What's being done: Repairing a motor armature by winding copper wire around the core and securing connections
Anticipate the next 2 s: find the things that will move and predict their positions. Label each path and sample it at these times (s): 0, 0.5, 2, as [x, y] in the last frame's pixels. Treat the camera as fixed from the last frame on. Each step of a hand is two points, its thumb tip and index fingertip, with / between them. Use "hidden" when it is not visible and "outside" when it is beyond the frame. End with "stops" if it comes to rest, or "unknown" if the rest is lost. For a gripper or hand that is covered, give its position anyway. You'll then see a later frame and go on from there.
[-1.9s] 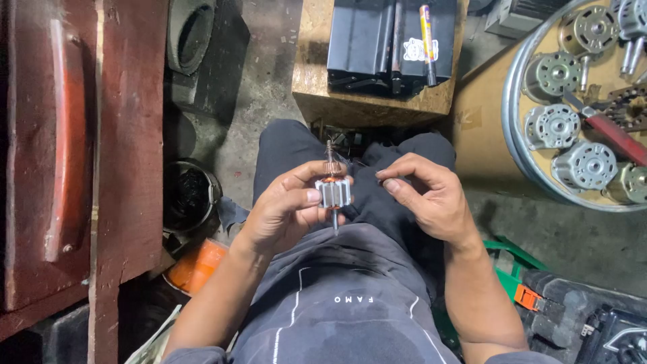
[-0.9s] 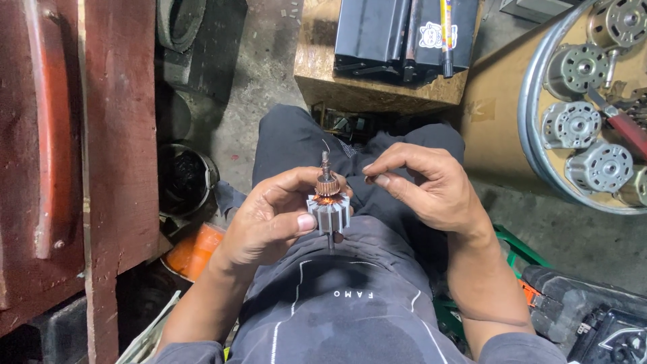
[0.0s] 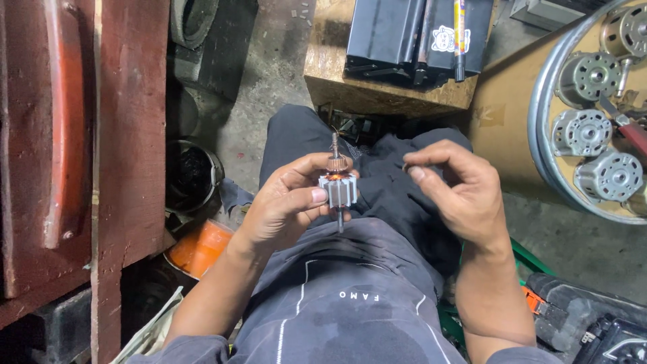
motor armature: [339, 189] [347, 206] [319, 204]
left hand: [320, 196]/[341, 165] [327, 209]/[355, 182] [293, 200]/[330, 189]
right hand: [415, 174]/[409, 163] [410, 166]/[408, 161] [409, 97]/[406, 117]

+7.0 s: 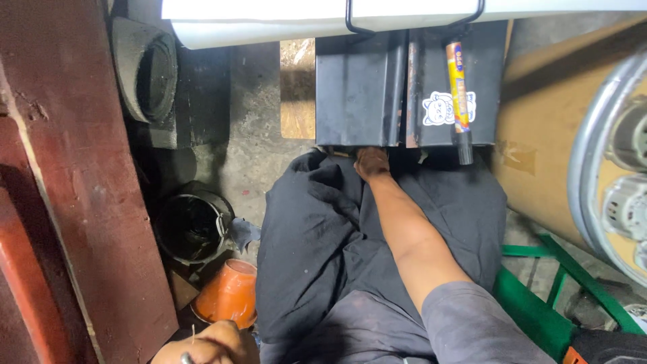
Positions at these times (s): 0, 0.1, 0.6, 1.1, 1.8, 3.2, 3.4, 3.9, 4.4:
motor armature: [187, 359] outside outside outside outside outside outside outside outside
T-handle metal rod: hidden hidden [372, 136] [355, 149] [282, 171] [384, 279] stops
left hand: [220, 340]/[220, 360] outside outside/[297, 363] outside/[279, 349] outside/[263, 328] outside outside outside/[296, 351] outside/[303, 351]
right hand: [366, 149]/[379, 151] [367, 151]/[369, 156] [384, 144]/[393, 141] [370, 149]/[371, 146] [245, 175]/[244, 179] [399, 256]/[392, 248] [385, 248]/[378, 238] [398, 235]/[397, 233] [371, 247]/[366, 243]

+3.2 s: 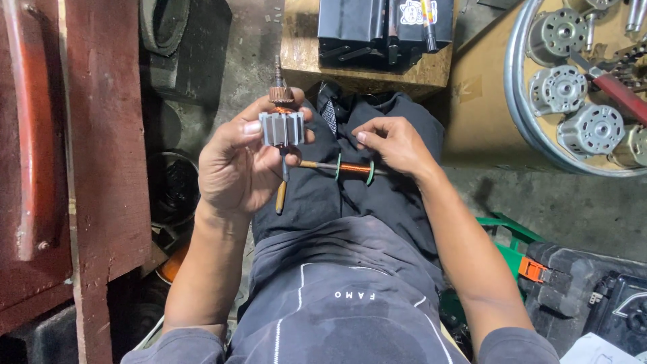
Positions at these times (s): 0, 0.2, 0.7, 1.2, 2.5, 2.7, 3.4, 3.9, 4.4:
motor armature: [282, 127] [278, 123] [273, 129] [278, 131] [281, 136] [286, 138] [291, 145] [291, 145] [296, 149]
T-handle metal rod: [349, 169] [349, 169] [349, 169] [349, 169] [349, 169] [349, 169] [337, 166] [361, 169] [362, 170]
left hand: [254, 125]/[293, 89] [252, 123]/[290, 86] [246, 130]/[284, 94] [250, 130]/[289, 98] [255, 137]/[291, 103] [264, 137]/[296, 109] [273, 145]/[297, 119] [272, 143]/[298, 118] [283, 148]/[299, 128]
right hand: [362, 138]/[356, 138] [351, 143]/[345, 138] [361, 145]/[360, 149] [339, 149]/[335, 146] [345, 149]/[341, 159] [361, 154]/[343, 162] [359, 169]/[348, 167] [330, 168]/[334, 162] [334, 182]/[330, 176]

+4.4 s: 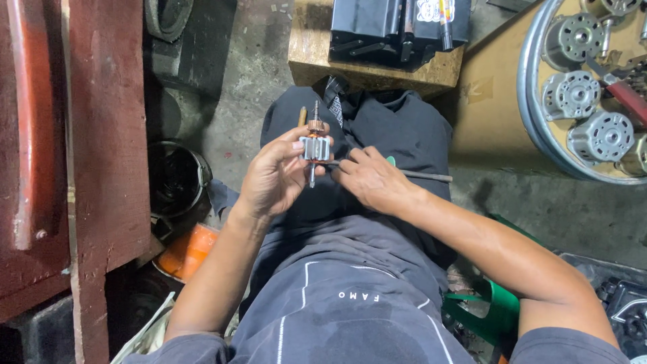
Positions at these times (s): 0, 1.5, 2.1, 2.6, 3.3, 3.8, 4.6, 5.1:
T-handle metal rod: [374, 169] [361, 165] stops
green spool of copper wire: [378, 167] [372, 167] [369, 168] [372, 166] [372, 167] [371, 164] [378, 164] [361, 165]
right hand: [345, 180]/[341, 175] [369, 185]/[366, 156] [371, 152]/[346, 148] [366, 133]/[367, 131] [367, 152]/[355, 157] [371, 141]/[361, 140] [338, 173]/[337, 166] [358, 155]/[352, 153]

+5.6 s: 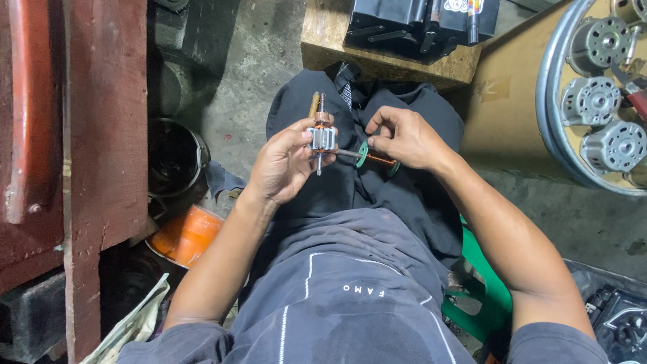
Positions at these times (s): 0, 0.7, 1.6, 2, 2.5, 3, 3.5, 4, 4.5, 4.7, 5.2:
motor armature: [321, 138] [322, 139] [320, 138] [320, 137] [332, 133] [389, 100] [343, 104] [326, 104] [356, 109] [356, 110] [354, 134]
left hand: [311, 135]/[325, 118] [311, 136]/[325, 119] [307, 136]/[326, 115] [305, 136]/[328, 111] [310, 133]/[345, 100] [360, 96]/[402, 57] [314, 103]/[355, 63] [298, 102]/[340, 63] [326, 104]/[369, 65] [327, 105]/[370, 66] [326, 129]/[367, 94]
right hand: [374, 146]/[372, 136] [378, 161]/[361, 140] [385, 175]/[372, 137] [390, 177]/[376, 135] [399, 164]/[385, 147] [397, 137]/[391, 117] [385, 89]/[377, 78] [412, 72]/[404, 64] [383, 101]/[379, 59] [392, 79]/[382, 72] [454, 50]/[448, 44]

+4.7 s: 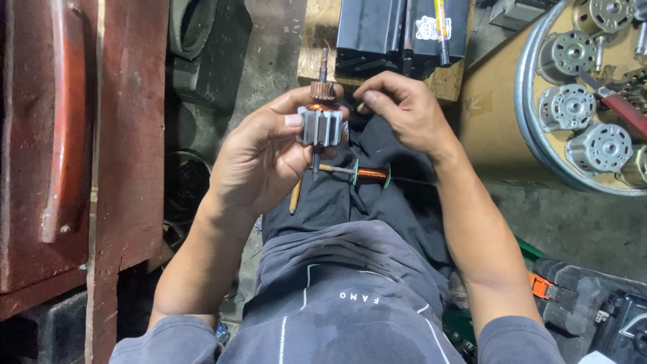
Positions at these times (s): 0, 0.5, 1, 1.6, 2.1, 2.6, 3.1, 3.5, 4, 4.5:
motor armature: [320, 125] [324, 147] [336, 157] [343, 167] [346, 169] stops
left hand: [294, 122]/[331, 88] [298, 143]/[334, 112] [315, 152]/[346, 130] [326, 166]/[350, 140] [333, 176]/[352, 143] [331, 180]/[351, 148] [332, 180]/[357, 151] [330, 176]/[358, 152] [348, 194]/[347, 151] [341, 184]/[351, 151]
right hand: [367, 99]/[358, 94] [414, 70]/[408, 66] [405, 137]/[401, 124] [371, 160]/[372, 159] [377, 160]/[386, 159] [380, 165]/[398, 173] [382, 160]/[401, 169] [382, 160]/[399, 169] [384, 154]/[411, 156] [376, 158]/[410, 163]

